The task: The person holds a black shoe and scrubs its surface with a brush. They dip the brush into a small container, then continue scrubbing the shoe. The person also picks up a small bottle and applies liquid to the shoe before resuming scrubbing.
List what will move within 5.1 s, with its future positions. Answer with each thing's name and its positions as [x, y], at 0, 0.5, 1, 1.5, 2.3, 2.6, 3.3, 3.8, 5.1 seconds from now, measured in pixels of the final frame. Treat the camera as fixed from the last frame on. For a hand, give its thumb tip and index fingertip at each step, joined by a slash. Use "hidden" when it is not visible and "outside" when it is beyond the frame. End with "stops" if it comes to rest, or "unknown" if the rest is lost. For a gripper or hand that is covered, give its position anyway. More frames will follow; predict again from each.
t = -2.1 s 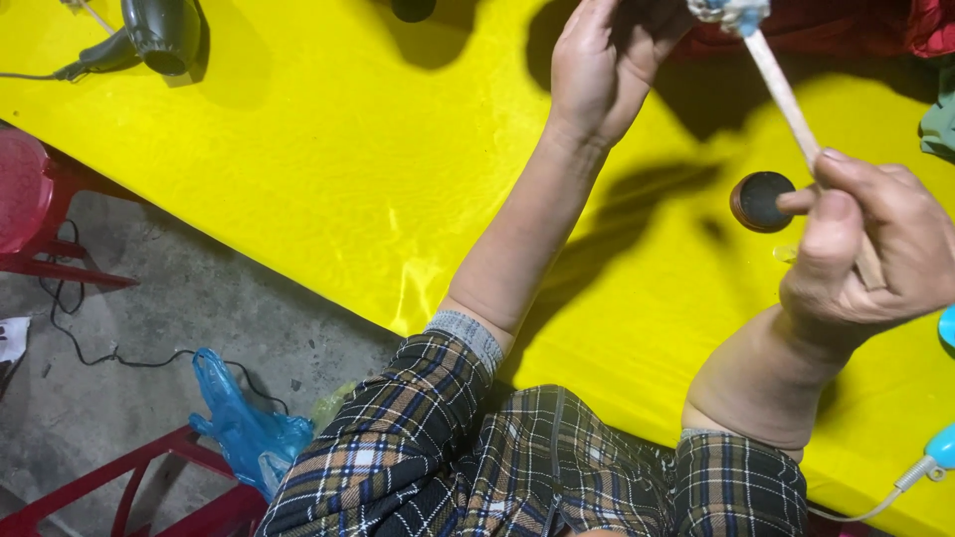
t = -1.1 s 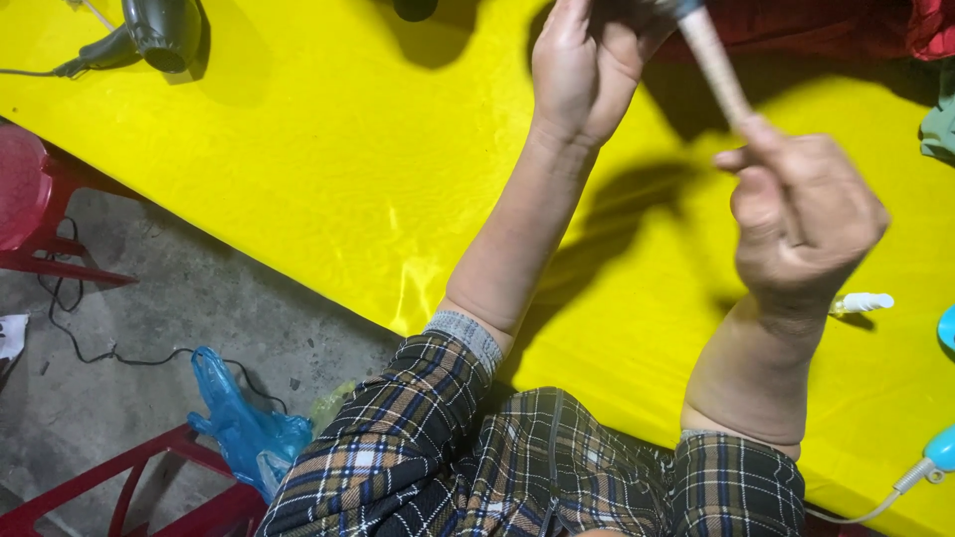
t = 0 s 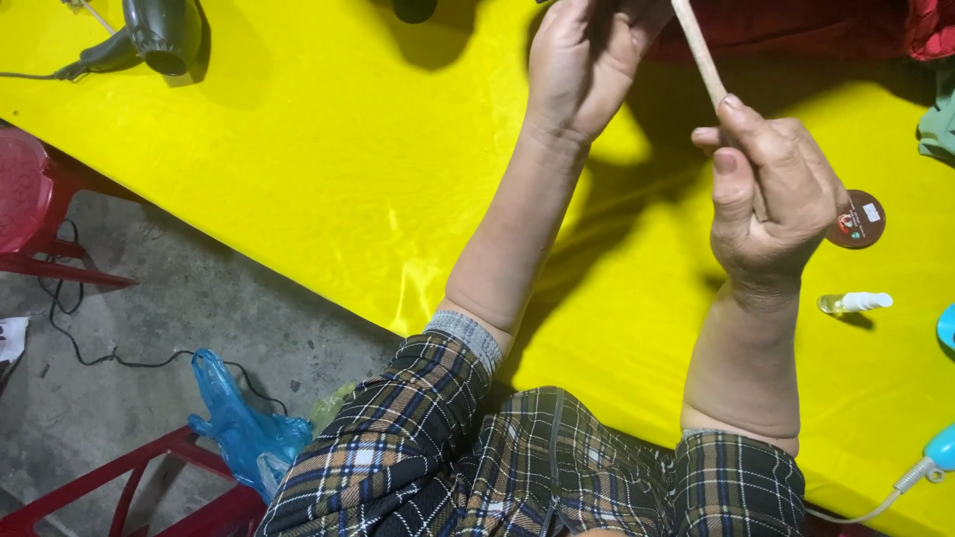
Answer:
wooden-handled dauber brush: [715, 87] [748, 75] [809, 76] [752, 76] [839, 73] [845, 74] outside [804, 90] [815, 70]
black leather item with cuff: hidden [629, 5] [627, 2] outside hidden hidden [808, 47] [746, 159] [652, 20]
left hand: outside outside outside outside outside outside [887, 243]/outside [782, 98]/[783, 8] outside
right hand: [731, 145]/[731, 105] [769, 129]/[767, 89] [819, 154]/[818, 111] [777, 154]/[772, 112] [865, 142]/[854, 103] [881, 141]/[866, 99] [923, 123]/outside [755, 189]/[762, 125] [816, 129]/[831, 74]

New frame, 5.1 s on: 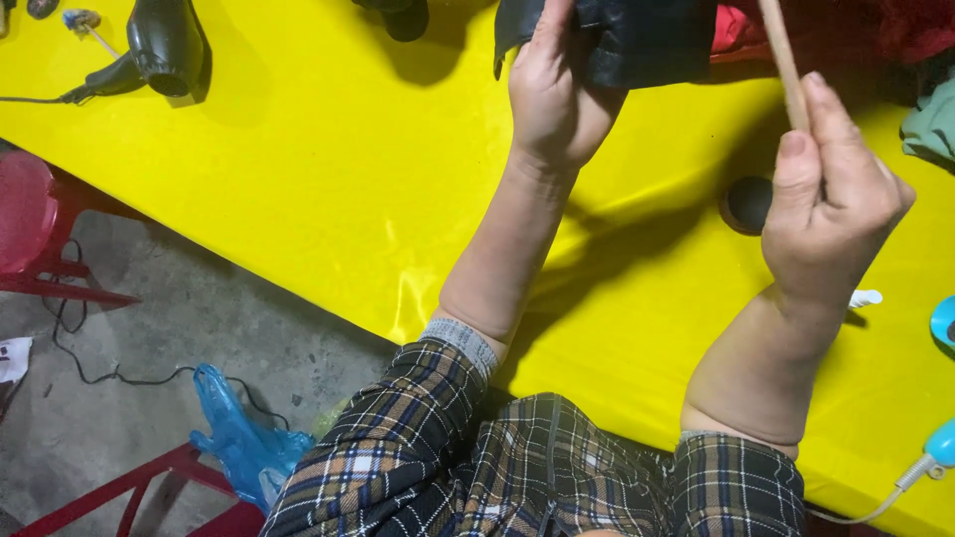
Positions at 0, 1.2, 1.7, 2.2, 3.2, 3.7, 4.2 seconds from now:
wooden-handled dauber brush: [791, 82] [754, 105] [776, 106] [764, 113] [819, 113] [826, 115] [775, 120]
black leather item with cuff: [634, 37] [624, 35] [621, 35] [617, 36] [632, 28] [628, 27] [622, 22]
left hand: outside outside outside outside [582, 1]/outside outside [603, 5]/outside
right hand: [794, 138]/[806, 85] [773, 154]/[779, 110] [798, 153]/[801, 114] [792, 166]/[797, 125] [850, 173]/[849, 129] [865, 165]/[858, 126] [802, 159]/[800, 119]

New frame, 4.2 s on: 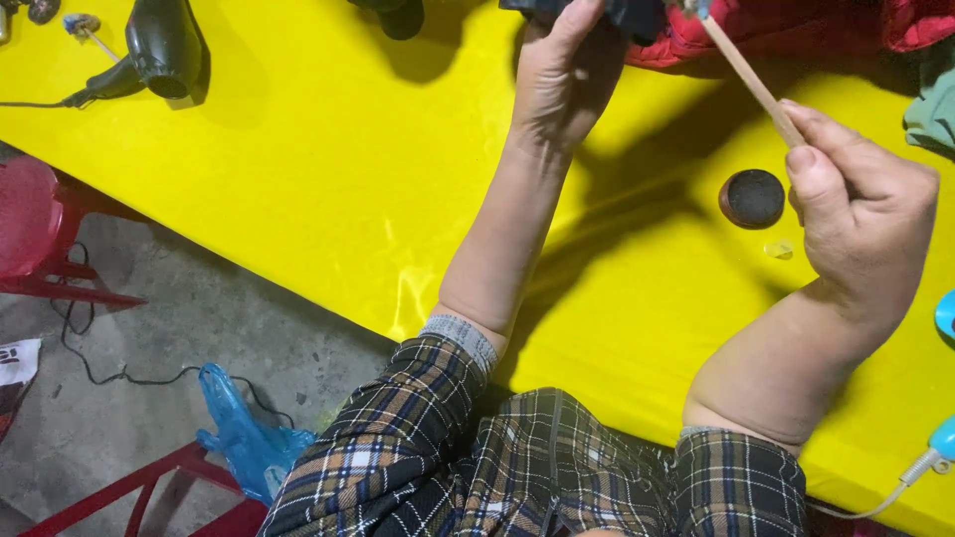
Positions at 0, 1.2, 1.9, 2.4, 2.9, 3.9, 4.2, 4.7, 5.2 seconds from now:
wooden-handled dauber brush: [771, 107] [827, 79] [750, 95] [738, 73] [715, 81] [735, 62] [712, 95] [669, 109] [712, 100]
black leather item with cuff: [615, 12] [604, 9] [623, 16] [644, 21] [603, 10] [644, 25] [601, 24] [613, 16] [624, 20]
left hand: outside [642, 3]/outside [681, 39]/[682, 47] [696, 53]/[699, 62] [616, 19]/[614, 3] outside outside outside outside
right hand: [800, 147]/[798, 106] [840, 119]/[846, 71] [781, 135]/[786, 93] [763, 119]/[769, 73] [739, 127]/[738, 88] [742, 116]/[750, 65] [745, 148]/[740, 100] [674, 197]/[699, 175] [699, 175]/[725, 163]

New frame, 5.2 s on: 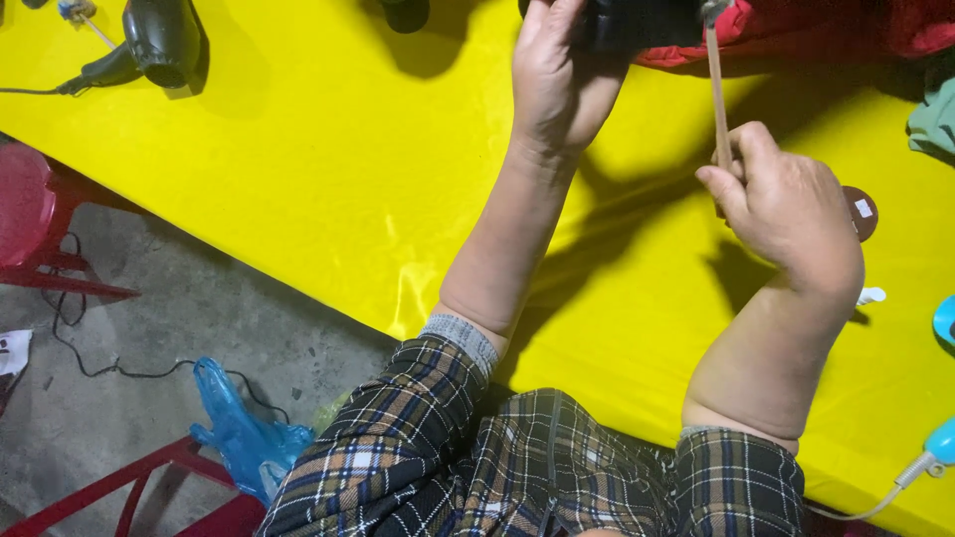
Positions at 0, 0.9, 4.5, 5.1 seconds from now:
wooden-handled dauber brush: [719, 104] [687, 100] [718, 242] [680, 275]
black leather item with cuff: [634, 22] [673, 24] hidden [653, 10]
left hand: outside [687, 70]/[673, 41] unknown
right hand: [704, 180]/[730, 168] [682, 165]/[682, 153] [776, 293]/[789, 299] [845, 334]/[916, 322]

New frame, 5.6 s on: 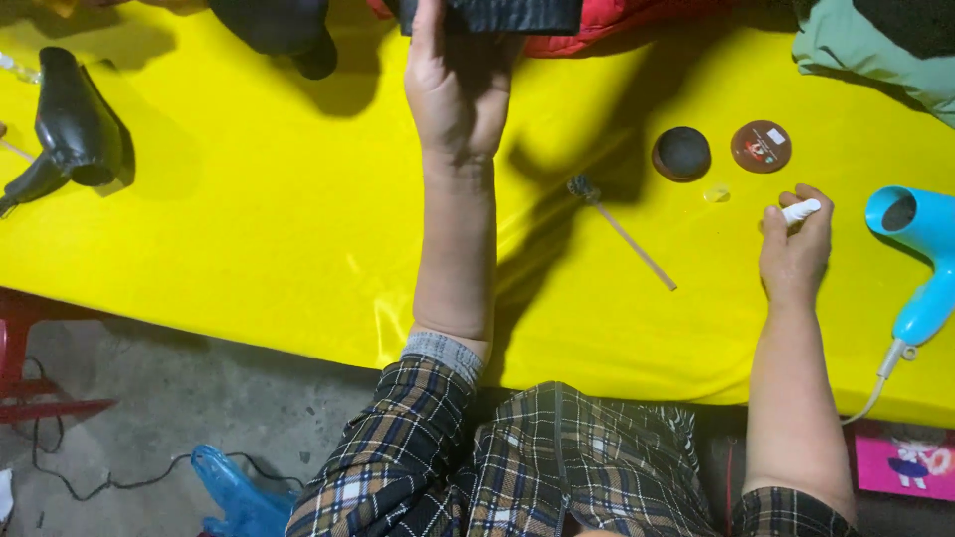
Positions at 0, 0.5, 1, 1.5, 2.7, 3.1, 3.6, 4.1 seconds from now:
black leather item with cuff: [500, 15] outside outside [569, 2] [616, 57] [587, 25] [580, 30] [568, 58]
small spray bottle with white nozzle: [794, 215] [760, 77] [804, 49] [814, 31] [737, 61] [709, 78] [792, 34] [864, 165]
left hand: outside outside [532, 2]/outside outside [609, 113]/[625, 3] [618, 77]/outside [617, 76]/[613, 8] [576, 60]/[563, 46]
right hand: [775, 210]/[798, 190] [745, 73]/[800, 11] [813, 40]/[838, 4] [803, 29]/outside [731, 55]/[726, 42] [698, 86]/[713, 56] [777, 36]/[799, 0] [848, 168]/[868, 152]

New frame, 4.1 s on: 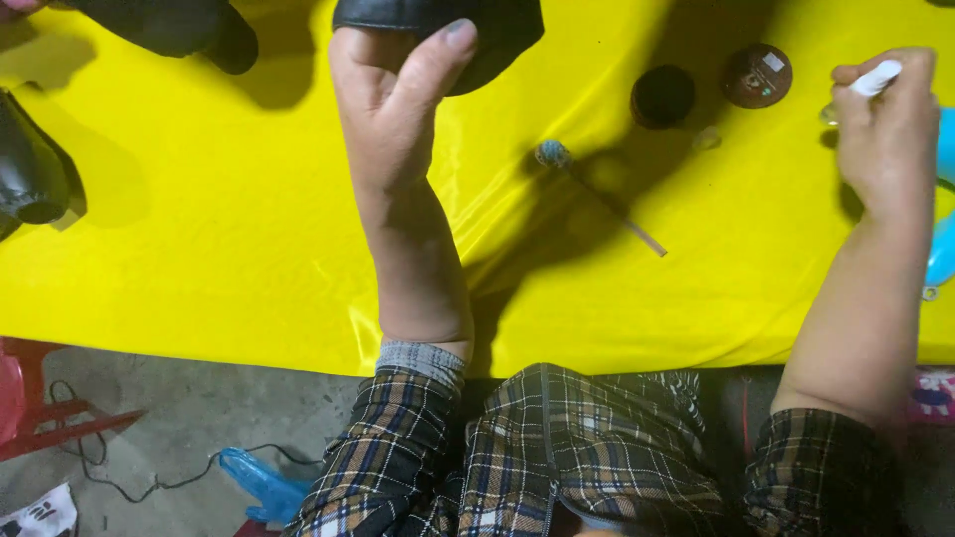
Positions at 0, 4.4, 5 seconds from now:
wooden-handled dauber brush: [603, 200] [403, 80] [401, 71]
black leather item with cuff: [455, 27] [352, 8] outside
small spray bottle with white nozzle: [862, 88] [798, 54] [726, 6]
left hand: [465, 29]/[448, 11] outside outside
right hand: [847, 90]/[870, 69] [775, 63]/[825, 25] [706, 19]/outside

